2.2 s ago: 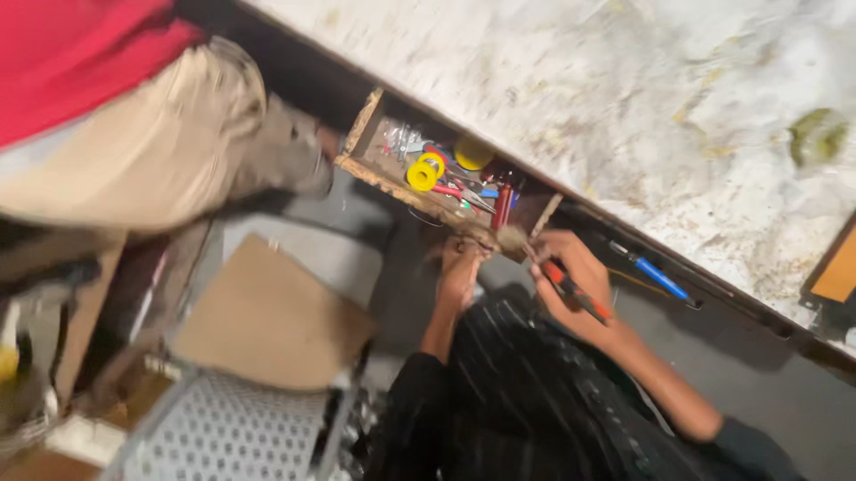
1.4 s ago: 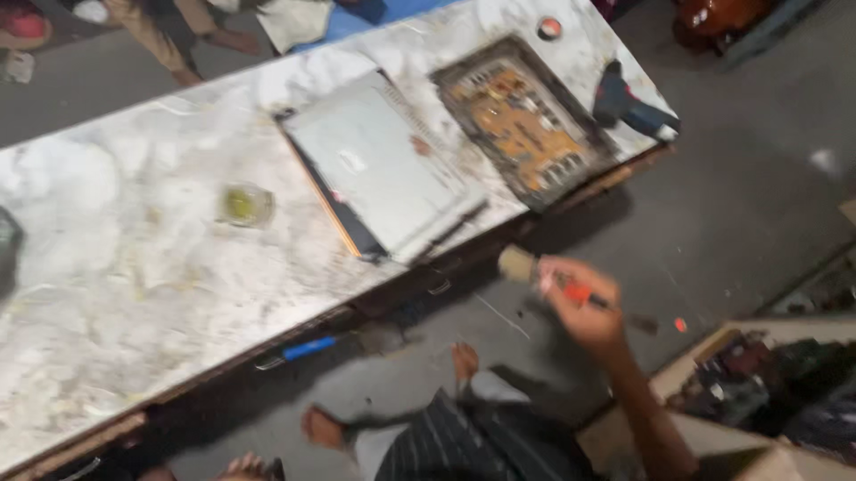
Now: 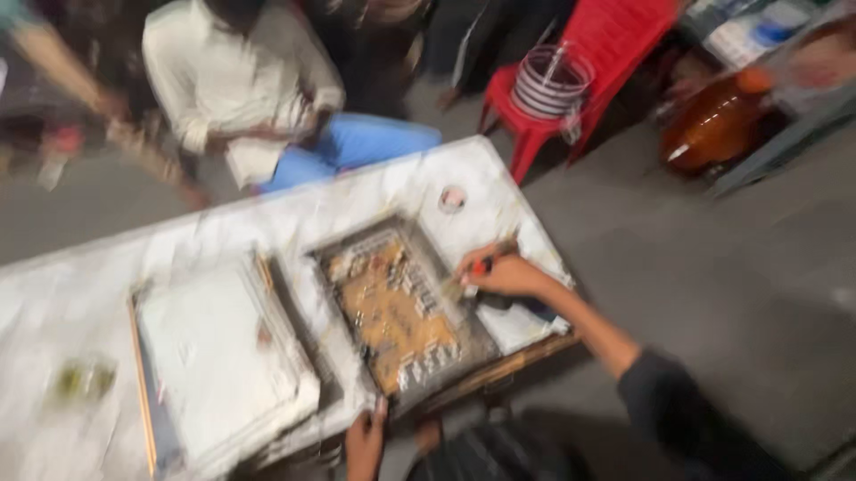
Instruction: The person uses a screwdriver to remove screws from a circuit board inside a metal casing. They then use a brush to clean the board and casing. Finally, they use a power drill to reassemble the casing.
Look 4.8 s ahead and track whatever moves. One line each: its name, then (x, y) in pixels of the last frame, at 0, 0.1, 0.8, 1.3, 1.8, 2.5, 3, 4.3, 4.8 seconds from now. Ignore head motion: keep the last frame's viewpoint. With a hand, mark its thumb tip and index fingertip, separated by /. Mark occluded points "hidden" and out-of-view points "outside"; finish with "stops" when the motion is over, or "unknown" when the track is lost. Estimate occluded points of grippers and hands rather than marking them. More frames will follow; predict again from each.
red-handled brush: (475, 270) (469, 263) (402, 221) (410, 246) (401, 286) (387, 237) (408, 296) (423, 339) (414, 333)
left hand: (382, 397)/(379, 423) (384, 406)/(378, 437) (374, 415)/(385, 432) (388, 406)/(397, 423) (396, 398)/(400, 417) (395, 391)/(398, 407) (360, 376)/(363, 368) (356, 383)/(360, 368) (344, 395)/(354, 367)
right hand: (466, 279)/(461, 273) (457, 271)/(451, 265) (401, 228)/(397, 224) (403, 269)/(411, 267) (389, 286)/(396, 283) (370, 273)/(375, 277) (392, 317)/(397, 313) (426, 360)/(423, 355) (399, 366)/(406, 360)

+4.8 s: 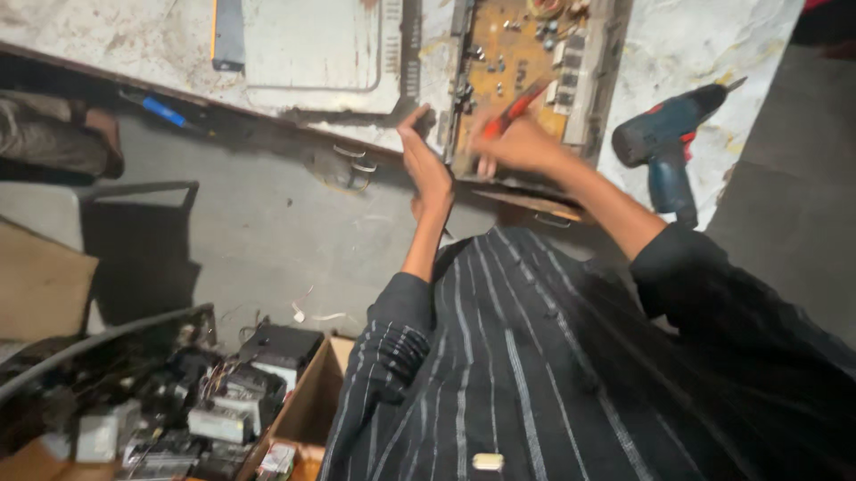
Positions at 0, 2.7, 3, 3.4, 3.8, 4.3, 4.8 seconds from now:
red-handled brush: (506, 119) hidden outside outside outside outside outside
left hand: (401, 127)/(424, 107) (401, 148)/(419, 142) (458, 114)/(450, 105) (454, 110)/(438, 100) stops

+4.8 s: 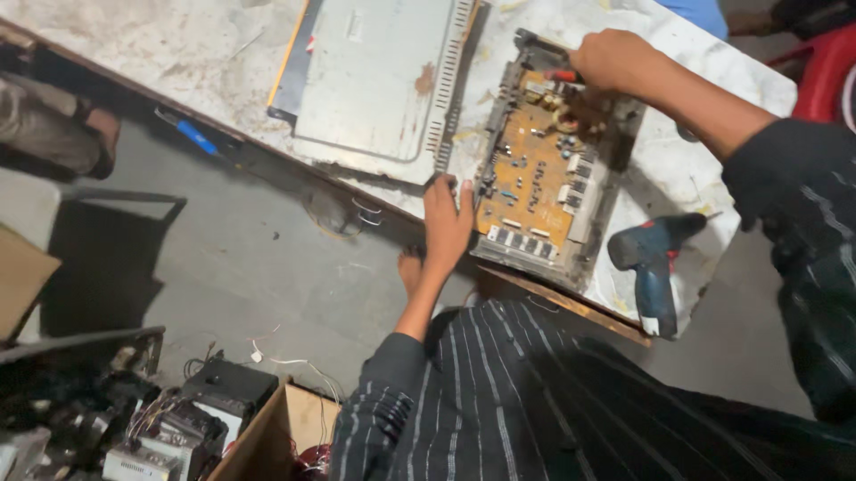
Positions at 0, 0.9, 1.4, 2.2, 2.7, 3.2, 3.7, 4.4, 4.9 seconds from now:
red-handled brush: (563, 76) (603, 89) (650, 76) (635, 101) (617, 134) (574, 219) (572, 236) (613, 226) (571, 170)
right hand: (576, 85)/(573, 68) (606, 99)/(610, 94) (616, 108)/(627, 113) (602, 123)/(610, 129) (601, 141)/(608, 146) (564, 227)/(575, 227) (561, 244)/(563, 220) (563, 218)/(567, 223) (548, 174)/(558, 176)

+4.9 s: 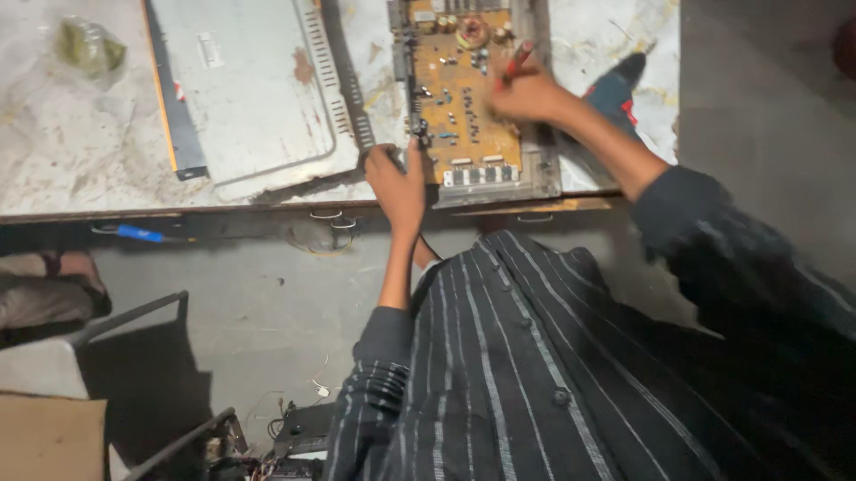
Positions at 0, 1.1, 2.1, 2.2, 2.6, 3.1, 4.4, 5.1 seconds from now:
red-handled brush: (507, 75) (501, 54) (492, 88) (489, 57) (469, 53) (496, 58) (474, 77) (467, 42)
right hand: (487, 91)/(497, 87) (483, 74)/(497, 74) (477, 99)/(484, 104) (475, 95)/(483, 99) (472, 77)/(479, 76) (480, 64)/(492, 72) (456, 70)/(466, 62) (467, 73)/(460, 51)

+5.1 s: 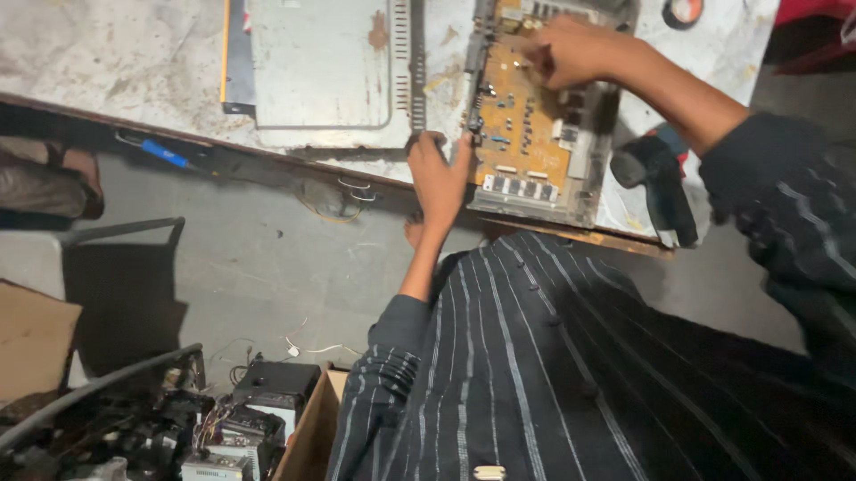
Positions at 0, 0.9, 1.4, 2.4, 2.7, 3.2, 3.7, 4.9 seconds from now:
red-handled brush: (532, 51) (511, 78) (507, 106) (529, 79) (506, 104) (580, 31) (566, 2) outside
left hand: (467, 140)/(439, 138) (448, 134)/(438, 141) (442, 134)/(436, 142) (424, 136)/(427, 142) (417, 139)/(424, 144) (413, 147)/(417, 150) (414, 145)/(418, 150) (426, 142)/(425, 145)
right hand: (523, 81)/(523, 57) (495, 103)/(505, 108) (490, 120)/(501, 122) (495, 75)/(500, 80) (491, 118)/(498, 120) (550, 56)/(559, 52) (562, 8)/(575, 9) outside

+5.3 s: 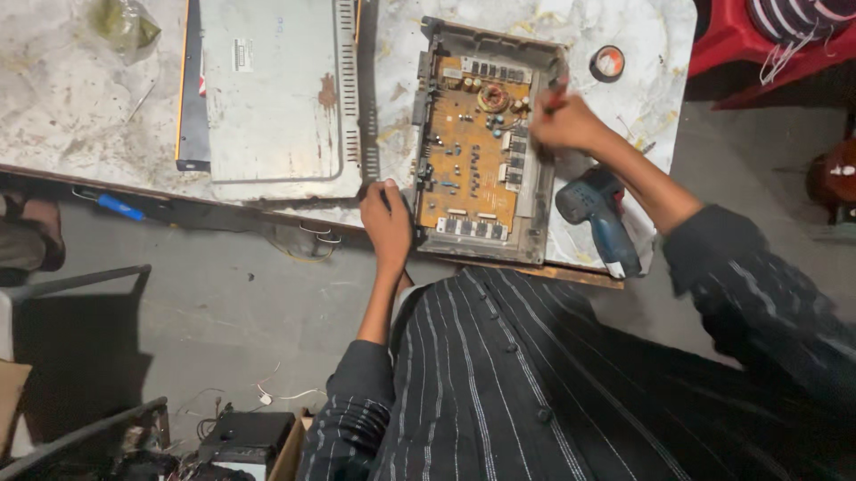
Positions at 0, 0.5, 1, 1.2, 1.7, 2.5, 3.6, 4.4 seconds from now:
red-handled brush: (554, 102) (554, 143) (547, 133) (538, 144) (537, 139) (500, 81) (499, 57) (467, 66)
right hand: (529, 111)/(540, 111) (530, 156)/(544, 158) (519, 149)/(528, 154) (519, 129)/(531, 135) (508, 136)/(516, 142) (489, 90)/(502, 91) (473, 67)/(482, 71) (468, 91)/(474, 79)

